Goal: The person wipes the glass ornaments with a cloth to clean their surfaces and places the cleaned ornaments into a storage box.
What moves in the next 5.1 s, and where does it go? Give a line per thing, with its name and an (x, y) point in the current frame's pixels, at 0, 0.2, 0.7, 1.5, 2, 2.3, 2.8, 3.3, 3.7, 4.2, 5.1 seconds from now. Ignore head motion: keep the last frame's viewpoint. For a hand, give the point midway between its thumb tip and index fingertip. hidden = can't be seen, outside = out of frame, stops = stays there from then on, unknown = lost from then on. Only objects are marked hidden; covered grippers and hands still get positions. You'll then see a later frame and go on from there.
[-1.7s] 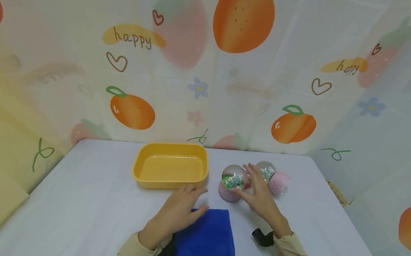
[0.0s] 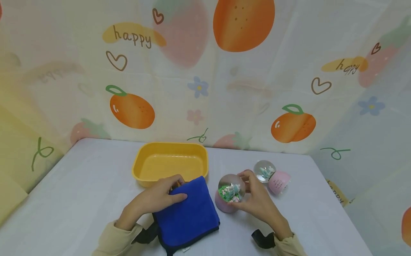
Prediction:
blue cleaning cloth with black trim: (187, 215) (184, 210) (180, 196) (181, 194) (181, 194) (181, 195) (182, 195) (188, 198) (195, 193) (198, 198) (198, 197)
large snow globe with pink base: (230, 193) (229, 195) (224, 198) (224, 198) (222, 199) (222, 199) (217, 199) (220, 195) (224, 193) (226, 196) (226, 192)
left hand: (183, 191) (180, 187) (174, 178) (174, 176) (174, 177) (176, 177) (178, 178) (189, 184) (189, 186) (199, 185) (200, 182)
right hand: (230, 189) (228, 191) (224, 194) (217, 201) (216, 203) (216, 204) (213, 204) (216, 197) (223, 194) stops

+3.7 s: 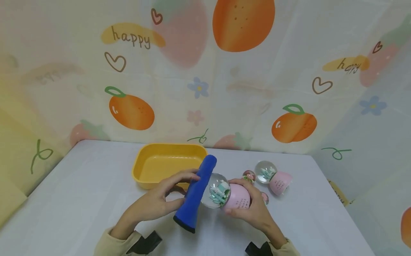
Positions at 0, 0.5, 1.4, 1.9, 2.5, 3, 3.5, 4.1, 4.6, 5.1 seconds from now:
blue cleaning cloth with black trim: (195, 195) (198, 200) (199, 199) (196, 202) (196, 202) (197, 203) (200, 200) (202, 202) (202, 200) (199, 202)
left hand: (189, 188) (200, 187) (201, 183) (197, 185) (201, 189) (200, 188) (200, 186) (203, 188) (200, 185) (201, 190)

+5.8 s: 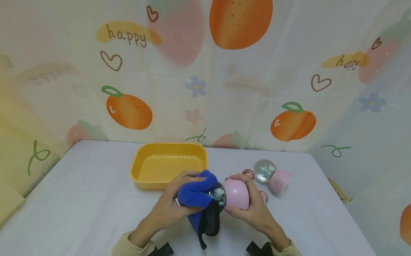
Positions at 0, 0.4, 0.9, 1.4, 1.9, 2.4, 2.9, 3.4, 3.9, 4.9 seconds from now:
blue cleaning cloth with black trim: (200, 201) (196, 205) (195, 205) (196, 206) (200, 209) (197, 205) (195, 203) (196, 202) (200, 208) (197, 208)
right hand: (225, 190) (224, 194) (224, 199) (227, 199) (219, 205) (222, 206) (224, 191) (224, 188) (220, 201) (221, 194)

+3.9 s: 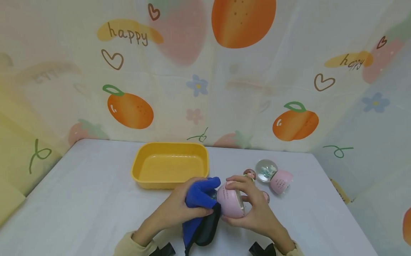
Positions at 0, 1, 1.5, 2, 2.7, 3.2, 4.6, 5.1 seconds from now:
blue cleaning cloth with black trim: (201, 208) (198, 208) (202, 210) (202, 211) (200, 213) (199, 216) (199, 204) (203, 204)
large snow globe with pink base: (225, 199) (225, 198) (225, 201) (227, 203) (229, 206) (229, 209) (227, 192) (226, 195)
right hand: (221, 201) (222, 194) (221, 195) (220, 200) (220, 208) (223, 212) (226, 186) (225, 187)

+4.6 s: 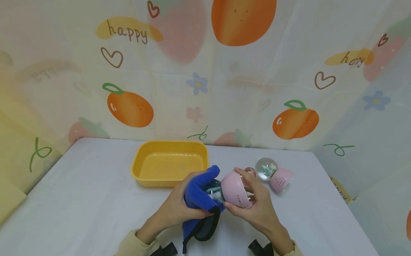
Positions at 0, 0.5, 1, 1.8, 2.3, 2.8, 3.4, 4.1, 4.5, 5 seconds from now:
blue cleaning cloth with black trim: (200, 203) (203, 203) (201, 208) (199, 212) (199, 215) (196, 218) (204, 206) (202, 202) (205, 209) (204, 206)
large snow globe with pink base: (227, 191) (227, 194) (227, 199) (229, 202) (229, 208) (228, 209) (231, 194) (228, 187) stops
right hand: (226, 185) (225, 186) (219, 198) (222, 201) (217, 212) (227, 209) (227, 188) (229, 184) (221, 188) (220, 189)

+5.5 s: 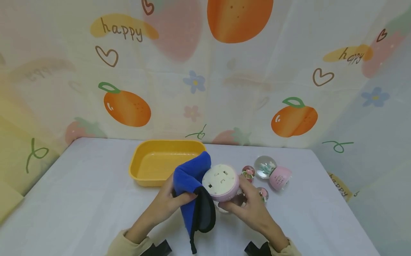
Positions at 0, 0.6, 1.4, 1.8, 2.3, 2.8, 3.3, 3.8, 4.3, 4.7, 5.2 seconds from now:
blue cleaning cloth with black trim: (195, 194) (200, 200) (193, 193) (202, 202) (194, 200) (183, 189) (191, 190) (200, 201) (197, 201) (198, 209) (196, 204)
large snow globe with pink base: (222, 187) (223, 196) (223, 197) (225, 198) (224, 204) (223, 198) (224, 194) (223, 196) (224, 198) (221, 202) (224, 204)
left hand: (192, 179) (202, 184) (192, 179) (206, 187) (197, 181) (181, 170) (190, 175) (205, 190) (202, 188) (206, 197) (202, 185)
right hand: (218, 189) (212, 198) (218, 197) (216, 199) (213, 204) (216, 198) (220, 194) (220, 196) (218, 199) (215, 204) (213, 204)

